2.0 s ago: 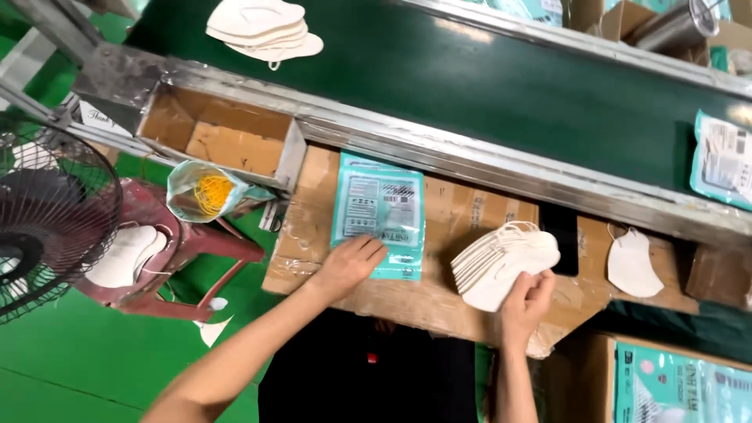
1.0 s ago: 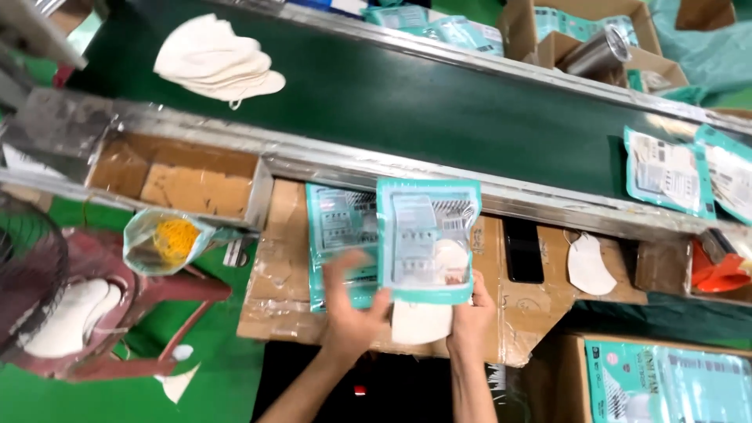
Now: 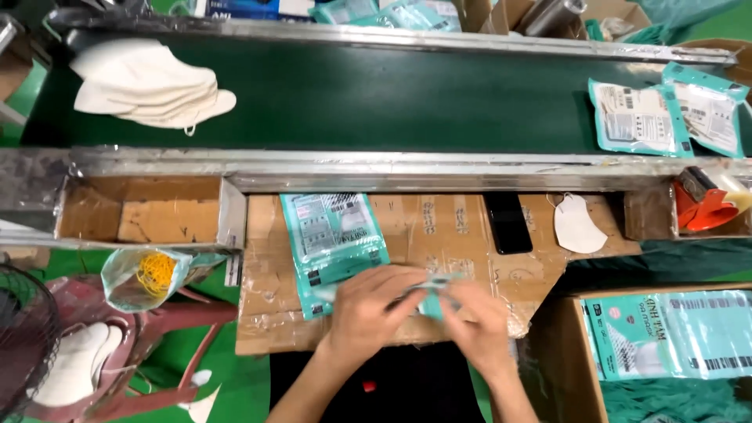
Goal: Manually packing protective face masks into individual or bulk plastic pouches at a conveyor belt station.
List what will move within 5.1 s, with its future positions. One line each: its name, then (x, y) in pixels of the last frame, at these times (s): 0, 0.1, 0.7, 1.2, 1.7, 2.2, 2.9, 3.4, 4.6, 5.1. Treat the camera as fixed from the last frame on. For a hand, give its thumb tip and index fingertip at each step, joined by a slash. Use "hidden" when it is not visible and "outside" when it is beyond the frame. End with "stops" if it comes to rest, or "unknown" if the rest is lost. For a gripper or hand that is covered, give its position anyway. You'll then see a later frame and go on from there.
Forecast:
stack of white masks: (423, 275) (427, 283) (423, 327) hidden hidden hidden hidden hidden hidden hidden
stack of white masks: (153, 87) (153, 87) (153, 87) (153, 87) (390, 152) (468, 271) (478, 268) (394, 255) (378, 265) (399, 302)
teal plastic pouch: (405, 293) (424, 283) (422, 318) (538, 174) (574, 131) stops
teal plastic pouch: (334, 241) (334, 241) (334, 241) (334, 241) (334, 241) (334, 241) (334, 241) (330, 224) (352, 250) (424, 298)
left hand: (422, 296)/(420, 271) (406, 291)/(405, 277) (399, 288)/(398, 282) (387, 183)/(354, 133) (397, 169)/(410, 148) (462, 316)/(436, 234) (451, 294)/(436, 244) (340, 258)/(344, 250) unknown
right hand: (445, 297)/(455, 277) (460, 286)/(475, 262) (458, 287)/(457, 289) (538, 200)/(556, 193) (483, 252)/(497, 220) (458, 299)/(492, 244) (486, 281)/(491, 261) (422, 244)/(418, 231) (406, 296)/(397, 285) (420, 311)/(427, 297)

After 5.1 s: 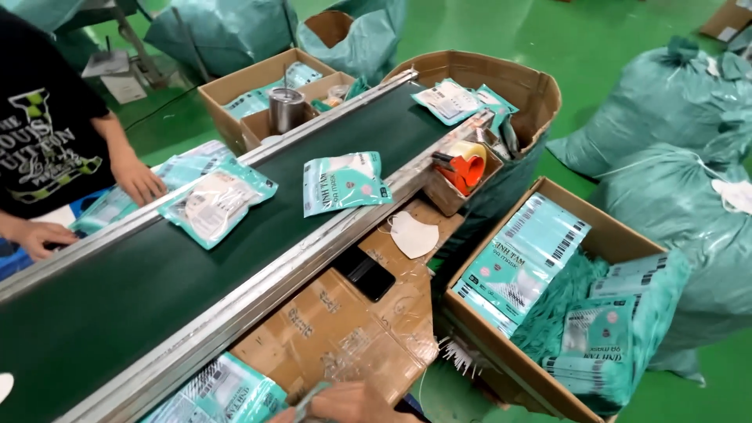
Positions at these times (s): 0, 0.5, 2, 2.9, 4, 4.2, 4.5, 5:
stack of white masks: (301, 422) outside hidden hidden hidden hidden hidden hidden
stack of white masks: outside outside (332, 344) (344, 363) (254, 414) (244, 420) (269, 368) (255, 397)
teal plastic pouch: (308, 405) outside (265, 220) stops
teal plastic pouch: (223, 396) (223, 396) (223, 396) (223, 396) (223, 396) (223, 396) (223, 396) (196, 421)
right hand: (322, 414)/(316, 399) (353, 370)/(351, 361) (343, 335)/(332, 299) (354, 377)/(353, 304) (275, 369)/(265, 363) (269, 374)/(260, 373) (303, 324)/(290, 324) (286, 350)/(273, 353)

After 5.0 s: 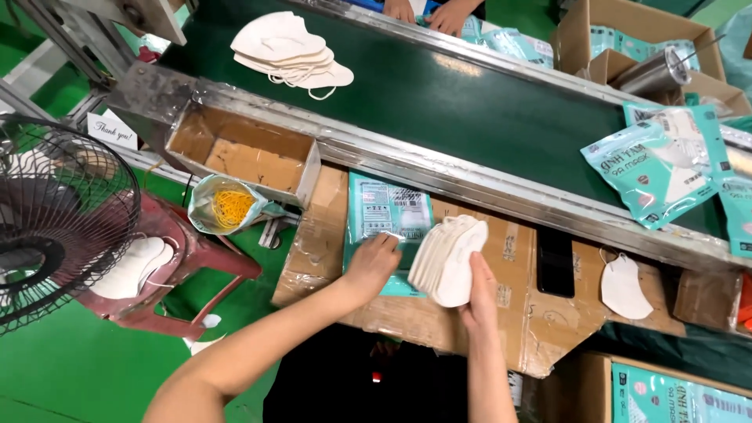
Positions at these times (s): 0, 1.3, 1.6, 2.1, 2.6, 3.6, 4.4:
stack of white masks: (449, 258) (444, 284) (438, 286) (440, 263) (470, 310) hidden hidden
stack of white masks: (289, 54) (289, 54) (289, 54) (289, 54) (289, 54) (289, 54) (505, 320)
teal plastic pouch: (389, 223) (430, 230) (428, 233) (451, 260) (506, 302) (698, 189) (723, 188)
left hand: (389, 264)/(391, 261) (434, 290)/(433, 284) (411, 281)/(390, 256) (440, 368)/(452, 349) (452, 285)/(457, 274) (474, 164)/(466, 98) (492, 344)/(501, 253)
right hand: (476, 256)/(462, 246) (452, 272)/(460, 263) (453, 282)/(464, 273) (455, 308)/(456, 298) (523, 307)/(533, 297) (610, 221)/(638, 217) (500, 333)/(537, 283)

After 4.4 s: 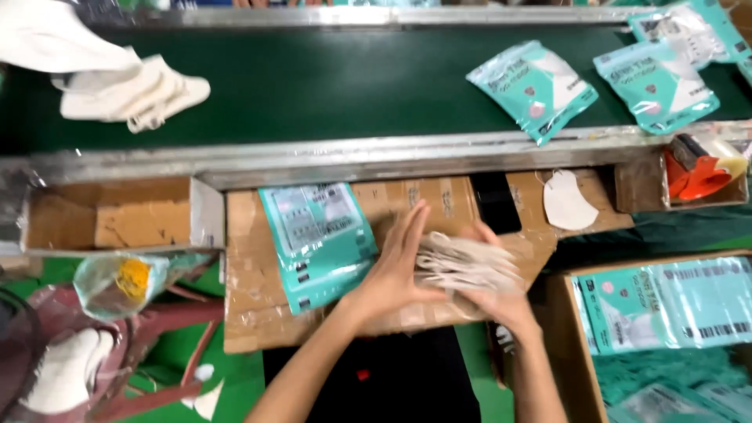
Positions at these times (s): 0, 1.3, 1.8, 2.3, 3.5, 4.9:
stack of white masks: (466, 263) (375, 239) (391, 257) (381, 237) (408, 299) hidden
stack of white masks: (132, 92) (132, 92) (132, 92) (132, 92) (132, 92) (494, 254)
teal plastic pouch: (317, 235) (308, 221) (319, 234) (313, 205) (404, 304) (618, 103)
left hand: (445, 299)/(425, 209) (342, 240)/(343, 231) (363, 271)/(363, 258) (362, 250)/(352, 237) (380, 268)/(378, 262) (457, 295)/(447, 216)
right hand: (451, 285)/(475, 224) (393, 228)/(388, 220) (391, 248)/(397, 235) (405, 260)/(403, 249) (450, 260)/(450, 255) (489, 275)/(493, 247)

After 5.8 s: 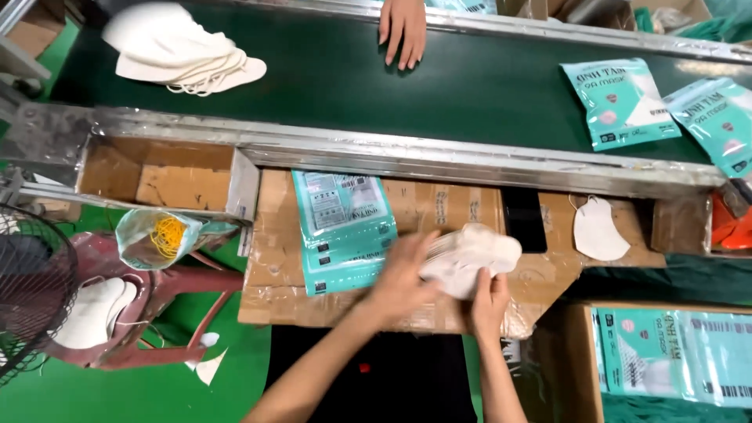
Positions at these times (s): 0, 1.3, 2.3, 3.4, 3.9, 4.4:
stack of white masks: (470, 260) (398, 278) (416, 289) hidden hidden hidden
stack of white masks: (186, 56) (186, 56) (186, 56) (319, 71) (498, 242) (471, 275)
teal plastic pouch: (344, 216) (380, 217) (442, 270) (604, 96) stops
left hand: (430, 281)/(424, 236) (380, 267)/(363, 241) (384, 267)/(381, 253) (372, 118)/(350, 55) (474, 286)/(503, 249) (458, 312)/(449, 242)
right hand: (487, 273)/(486, 262) (417, 261)/(428, 244) (469, 273)/(488, 254) (509, 168)/(540, 141) (481, 270)/(488, 244) (449, 302)/(493, 252)

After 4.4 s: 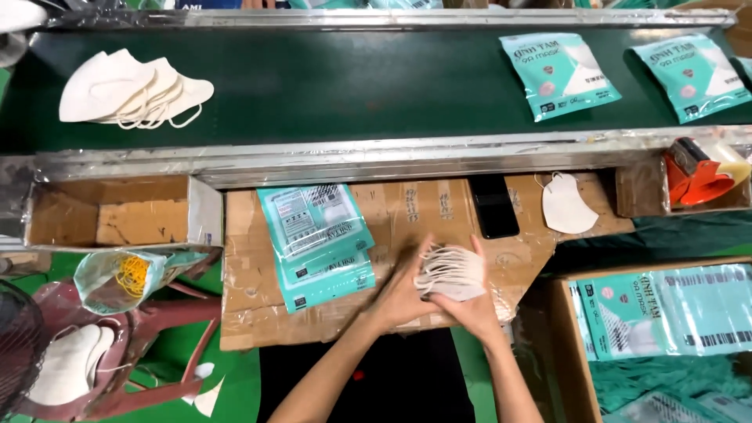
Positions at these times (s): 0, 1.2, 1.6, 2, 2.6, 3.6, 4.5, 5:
stack of white masks: (450, 273) (379, 289) (393, 292) (397, 245) (411, 286) (409, 333) hidden hidden
teal plastic pouch: (315, 230) (355, 234) (365, 224) (374, 226) (412, 279) (401, 318) (528, 97) (528, 97)
left hand: (446, 302)/(427, 233) (367, 267)/(366, 264) (369, 264)/(360, 254) (393, 275)/(384, 258) (387, 275)/(386, 265) (385, 294)/(381, 287) (274, 245)/(258, 228) (261, 234)/(252, 217)
right hand: (435, 294)/(472, 238) (389, 264)/(397, 254) (401, 261)/(421, 231) (418, 276)/(410, 267) (452, 278)/(465, 257) (432, 289)/(434, 287) (383, 223)/(383, 201) (346, 237)/(357, 208)

